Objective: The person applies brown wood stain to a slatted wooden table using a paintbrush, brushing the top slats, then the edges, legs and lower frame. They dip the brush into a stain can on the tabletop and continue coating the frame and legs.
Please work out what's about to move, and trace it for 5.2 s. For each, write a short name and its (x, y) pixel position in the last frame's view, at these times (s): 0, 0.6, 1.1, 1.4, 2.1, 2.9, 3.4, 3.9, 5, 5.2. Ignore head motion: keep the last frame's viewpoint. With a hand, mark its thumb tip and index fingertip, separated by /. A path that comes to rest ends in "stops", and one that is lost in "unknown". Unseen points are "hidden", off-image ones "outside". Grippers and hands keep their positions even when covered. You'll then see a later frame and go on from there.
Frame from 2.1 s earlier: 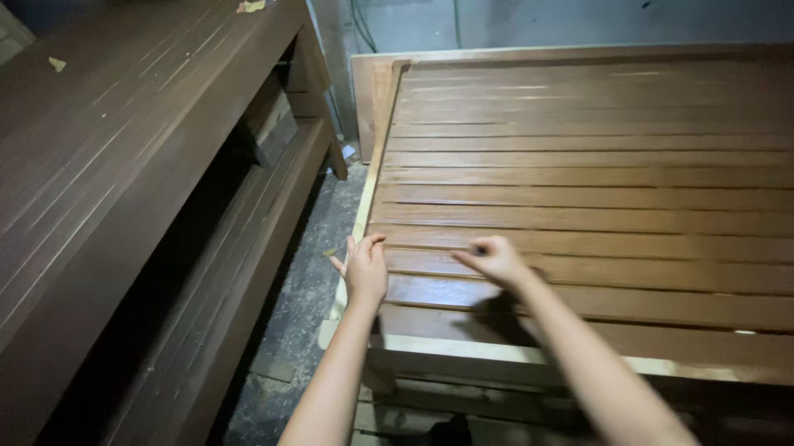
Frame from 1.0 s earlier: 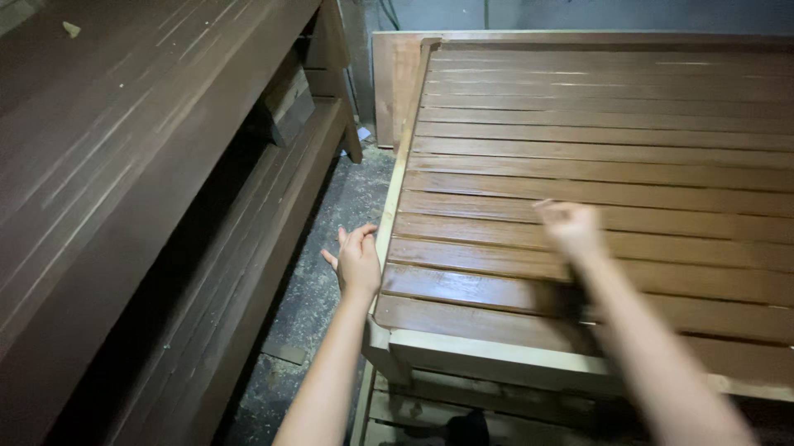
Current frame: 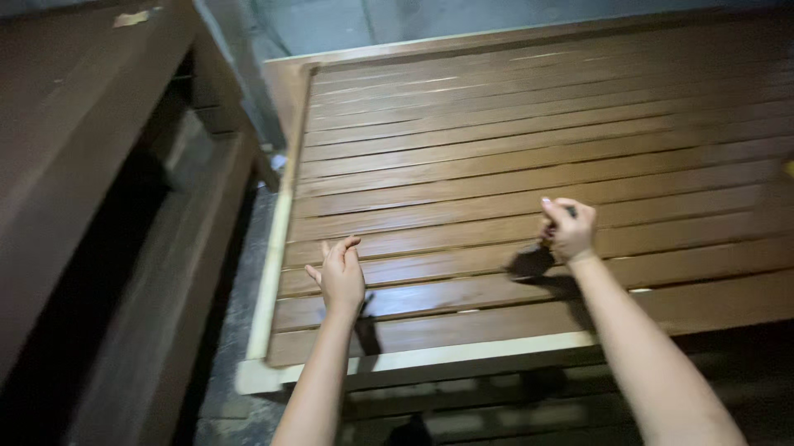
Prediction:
paintbrush with yellow handle: (542, 251) (604, 261) (516, 247) (584, 236) (311, 261) (311, 284) (372, 257) (568, 240) (583, 281) (679, 286)
left hand: (351, 249)/(358, 241) (401, 246)/(407, 239) (366, 252)/(372, 245) (344, 262)/(351, 255) (249, 292)/(257, 283) (245, 291)/(254, 282) (267, 283)/(276, 275) (383, 267)/(390, 258) (457, 266)/(460, 257) (469, 271)/(472, 261)
right hand: (548, 200)/(549, 221) (534, 243)/(534, 238) (527, 190)/(529, 200) (545, 188)/(544, 193) (311, 207)/(312, 221) (276, 242)/(282, 248) (386, 215)/(389, 236) (588, 195)/(593, 216) (608, 229)/(601, 256) (727, 227)/(721, 247)

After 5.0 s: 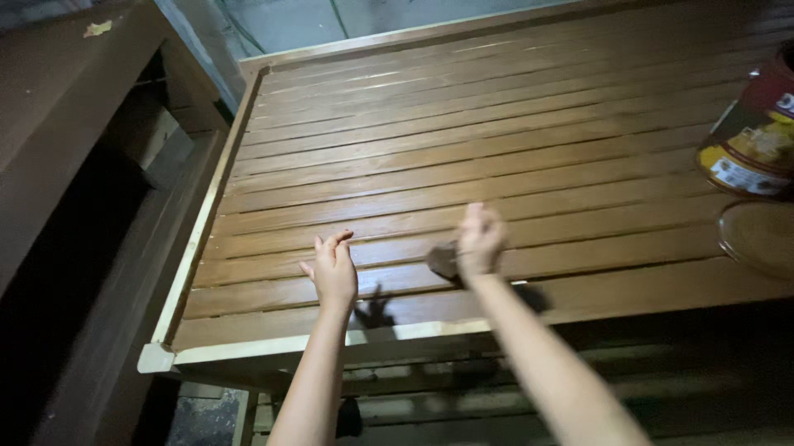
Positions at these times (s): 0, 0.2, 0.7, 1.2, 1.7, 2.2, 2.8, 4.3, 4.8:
paintbrush with yellow handle: (453, 254) (551, 256) (508, 287) (564, 272) (482, 275) (245, 291) (450, 251) (286, 269) (228, 280)
left hand: (343, 243)/(352, 235) (353, 248)/(362, 238) (343, 255)/(350, 245) (347, 252)/(356, 244) (270, 266)/(281, 258) (167, 290)/(180, 279) (197, 277)/(211, 267) (148, 286)/(162, 277) (126, 293)/(138, 283)
right hand: (475, 204)/(470, 230) (593, 198)/(588, 217) (454, 266)/(466, 280) (622, 203)/(608, 230) (432, 240)/(438, 251) (225, 251)/(239, 266) (439, 201)/(445, 222) (266, 229)/(268, 238) (227, 233)/(231, 242)

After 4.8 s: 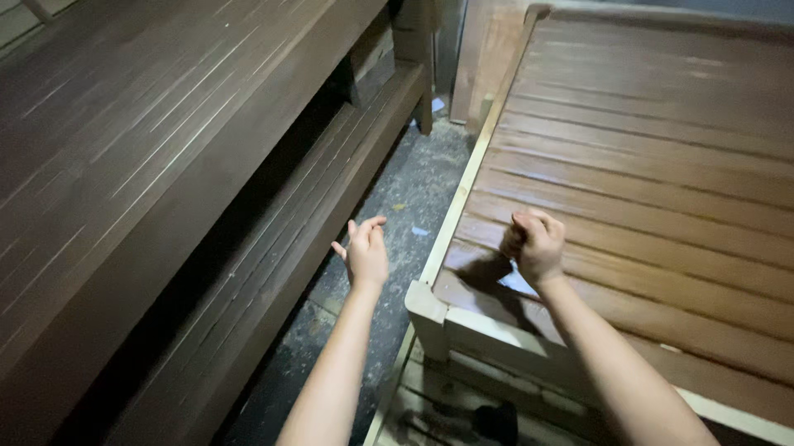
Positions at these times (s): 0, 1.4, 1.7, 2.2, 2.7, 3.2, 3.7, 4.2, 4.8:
paintbrush with yellow handle: (499, 261) (515, 261) (528, 269) (484, 264) (521, 165) (480, 202) (468, 287) (544, 307) outside
left hand: (377, 225)/(385, 218) (380, 222)/(389, 216) (392, 221)/(399, 215) (407, 221)/(416, 215) (387, 214)/(393, 211) (396, 206)/(405, 200) (410, 216)/(419, 210) (455, 232)/(464, 222) (706, 296)/(704, 284)
right hand: (523, 210)/(518, 221) (549, 207)/(541, 226) (562, 269)/(556, 254) (502, 273)/(503, 259) (532, 168)/(540, 163) (487, 207)/(491, 210) (489, 289)/(487, 285) (562, 311)/(557, 303) outside

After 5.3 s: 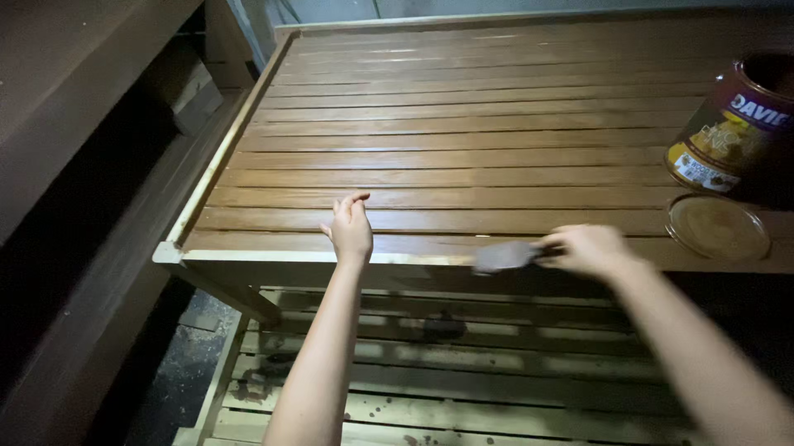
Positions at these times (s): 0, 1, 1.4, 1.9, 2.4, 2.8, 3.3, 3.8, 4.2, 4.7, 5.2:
paintbrush with yellow handle: (521, 254) (503, 268) (722, 279) (739, 283) (570, 277) (658, 268) (474, 277) (393, 283) (529, 281) (572, 281) (624, 279)
left hand: (358, 200)/(369, 194) (428, 201)/(439, 195) (443, 209)/(451, 204) (486, 208)/(492, 203) (491, 214)/(497, 209) (433, 218)/(437, 209) (328, 227)/(331, 215) (318, 245)/(321, 229) (310, 250)/(313, 234) (359, 251)/(361, 234) (362, 257)/(364, 243)
right hand: (542, 267)/(535, 248) (527, 288)/(521, 273) (729, 299)/(726, 299) (758, 306)/(757, 318) (581, 298)/(581, 301) (662, 290)/(658, 297) (478, 295)/(481, 298) (399, 305)/(404, 307) (521, 293)/(526, 304) (576, 298)/(586, 308) (633, 288)/(640, 286)

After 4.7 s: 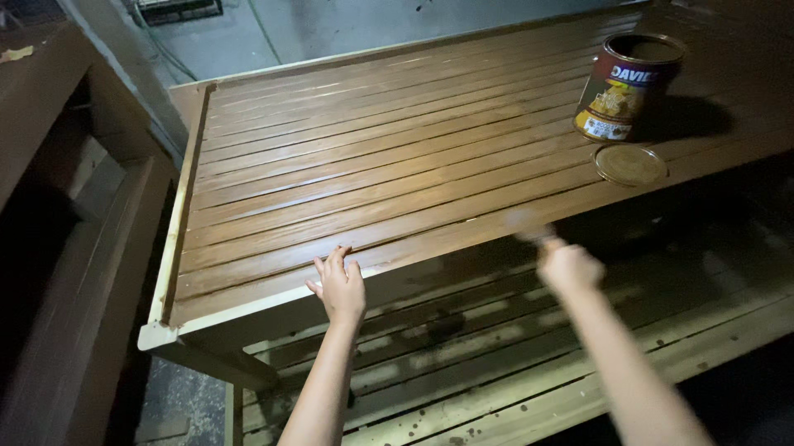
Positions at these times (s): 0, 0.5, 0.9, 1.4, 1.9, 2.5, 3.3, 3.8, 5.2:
paintbrush with yellow handle: (536, 233) (571, 220) (486, 261) (491, 264) (600, 223) (569, 235) (455, 259) (434, 266) (494, 234)
left hand: (353, 263)/(348, 249) (357, 268)/(353, 256) (378, 265)/(374, 254) (377, 272)/(373, 260) (357, 282)/(353, 270) (347, 281)/(347, 268) (298, 293)/(294, 278) (232, 316)/(217, 298) (252, 326)/(230, 309)
right hand: (544, 245)/(553, 251) (580, 224)/(582, 222) (499, 285)/(506, 276) (495, 289)/(501, 279) (596, 235)/(605, 234) (556, 243)/(568, 244) (454, 281)/(466, 281) (431, 281)/(442, 279) (499, 261)/(513, 246)

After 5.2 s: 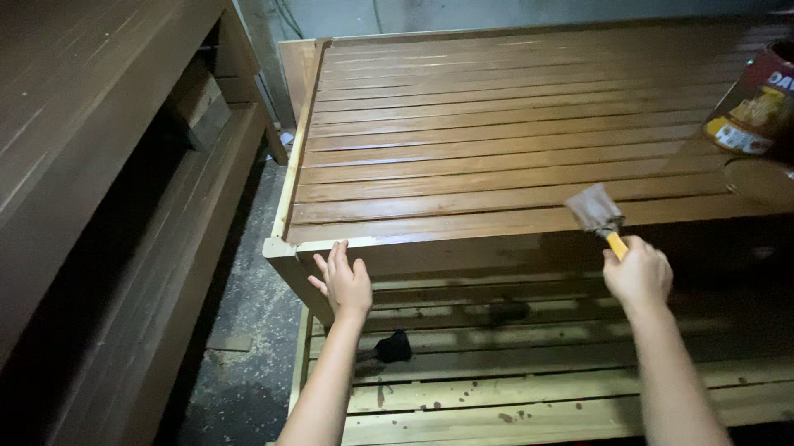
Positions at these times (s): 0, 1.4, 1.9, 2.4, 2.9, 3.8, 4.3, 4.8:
paintbrush with yellow handle: (604, 222) (368, 261) (410, 258) (429, 255) (423, 252) (405, 257) (630, 237) (634, 243)
left hand: (359, 259)/(342, 240) (271, 257)/(267, 240) (252, 260)/(247, 242) (252, 256)/(246, 238) (241, 252)/(237, 233) (358, 234)/(351, 215) (422, 244)/(412, 226) (453, 229)/(445, 211)
right hand: (604, 249)/(623, 238) (368, 289)/(376, 270) (402, 276)/(412, 282) (423, 270)/(429, 267) (416, 267)/(423, 265) (409, 281)/(411, 265) (626, 257)/(631, 249) (639, 270)/(644, 262)

